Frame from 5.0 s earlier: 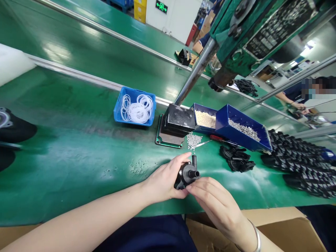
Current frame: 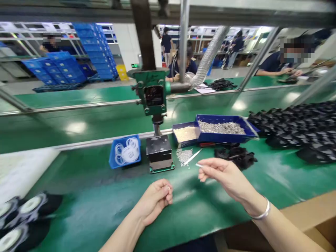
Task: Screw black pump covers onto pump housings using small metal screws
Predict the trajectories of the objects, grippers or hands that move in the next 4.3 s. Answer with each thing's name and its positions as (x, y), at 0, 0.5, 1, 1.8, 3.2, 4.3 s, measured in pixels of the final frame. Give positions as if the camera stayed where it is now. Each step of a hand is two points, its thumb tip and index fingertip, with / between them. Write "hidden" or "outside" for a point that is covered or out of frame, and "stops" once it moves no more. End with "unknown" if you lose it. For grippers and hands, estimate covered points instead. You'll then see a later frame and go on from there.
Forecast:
black pump cover with nozzles: hidden hidden hidden hidden (205, 175) (160, 184)
small white shaft pin: (199, 166) (164, 186) (170, 187) (169, 186) (215, 175) (166, 187)
left hand: (171, 188)/(169, 190) (163, 183)/(163, 187) (165, 185)/(165, 185) (168, 187)/(166, 188) (182, 210)/(178, 179) (163, 194)/(162, 172)
right hand: (204, 168)/(198, 165) (167, 190)/(166, 195) (170, 193)/(171, 195) (173, 184)/(174, 185) (215, 178)/(213, 180) (171, 193)/(168, 193)

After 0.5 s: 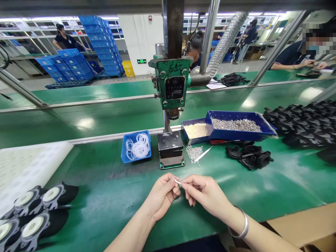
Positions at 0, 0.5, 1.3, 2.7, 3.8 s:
black pump cover with nozzles: hidden hidden hidden (222, 172) (173, 180)
small white shaft pin: (178, 182) (185, 183) (183, 182) (233, 173) (179, 183)
left hand: (177, 178)/(176, 183) (179, 180)/(178, 181) (182, 183)/(179, 183) (196, 206)/(191, 175) (178, 189)/(175, 167)
right hand: (183, 186)/(180, 191) (185, 189)/(186, 191) (188, 180)/(189, 181) (234, 176)/(231, 178) (185, 188)/(181, 189)

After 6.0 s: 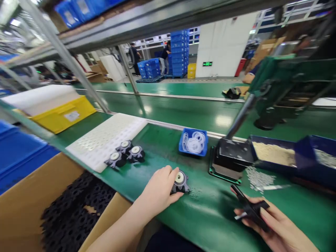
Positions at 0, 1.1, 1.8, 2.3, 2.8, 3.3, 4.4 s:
black pump cover with nozzles: (253, 210) (239, 203) (241, 206) (238, 205) (237, 204) (238, 205) (244, 203)
black pump housing with white rotor: (180, 182) (236, 203) (239, 215) (245, 217) (243, 214) (241, 214) (244, 216)
pinch of small metal screws: hidden hidden hidden hidden (324, 149) (335, 148) (257, 207)
left hand: (181, 194)/(180, 172) (240, 230)/(233, 181) (241, 230)/(243, 202) (232, 218)/(244, 200) (230, 216)/(243, 198) (232, 218)/(244, 199) (226, 192)/(230, 196)
right hand: (260, 208)/(249, 202) (238, 206)/(240, 196) (238, 208)/(251, 210) outside (322, 151)/(328, 157) outside (266, 209)/(262, 207)

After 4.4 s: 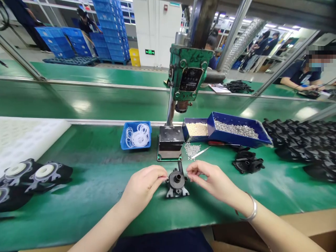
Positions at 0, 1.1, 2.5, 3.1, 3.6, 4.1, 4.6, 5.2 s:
black pump housing with white rotor: (177, 190) (177, 190) (176, 190) (177, 191) (177, 191) (177, 191) (169, 191) (169, 191)
pinch of small metal screws: hidden hidden (198, 143) (183, 166) (191, 166) (191, 174) (177, 192) (175, 193)
left hand: (164, 177)/(167, 179) (181, 196)/(182, 169) (181, 197)/(176, 167) (178, 174)/(181, 172) (175, 170)/(178, 171) (177, 172)/(177, 173) (174, 201)/(180, 171) (177, 201)/(181, 171)
right hand: (191, 176)/(189, 175) (226, 131)/(228, 132) (199, 145)/(198, 143) (185, 166)/(185, 164) (193, 169)/(192, 167) (193, 176)/(192, 177) (182, 194)/(176, 194) (184, 202)/(172, 194)

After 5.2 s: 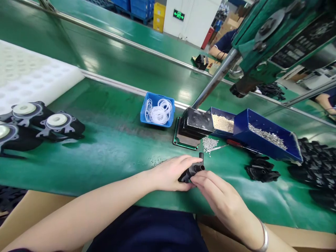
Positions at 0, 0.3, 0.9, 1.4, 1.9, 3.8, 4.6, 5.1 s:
black pump cover with nozzles: (195, 169) (195, 169) (196, 170) (197, 169) (197, 169) (290, 178) hidden hidden
black pump housing with white rotor: (186, 177) (186, 177) (189, 178) (188, 177) (189, 178) (276, 182) hidden hidden
pinch of small metal screws: (191, 180) (191, 182) (209, 176) (197, 181) (196, 181) hidden hidden hidden
right hand: (201, 191)/(190, 181) (198, 189)/(189, 185) (215, 179)/(211, 179) (204, 183)/(201, 183) (221, 184)/(214, 175) (273, 196)/(287, 188) (306, 157)/(304, 152) (272, 133)/(273, 131)

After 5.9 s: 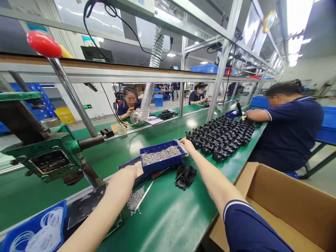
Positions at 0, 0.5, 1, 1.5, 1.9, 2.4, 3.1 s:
small white shaft pin: hidden (151, 182) outside outside outside outside (181, 176)
left hand: (136, 176)/(134, 181) outside outside outside outside outside outside
right hand: (178, 142)/(180, 140) (150, 185)/(152, 182) outside outside outside outside (181, 178)/(183, 180)

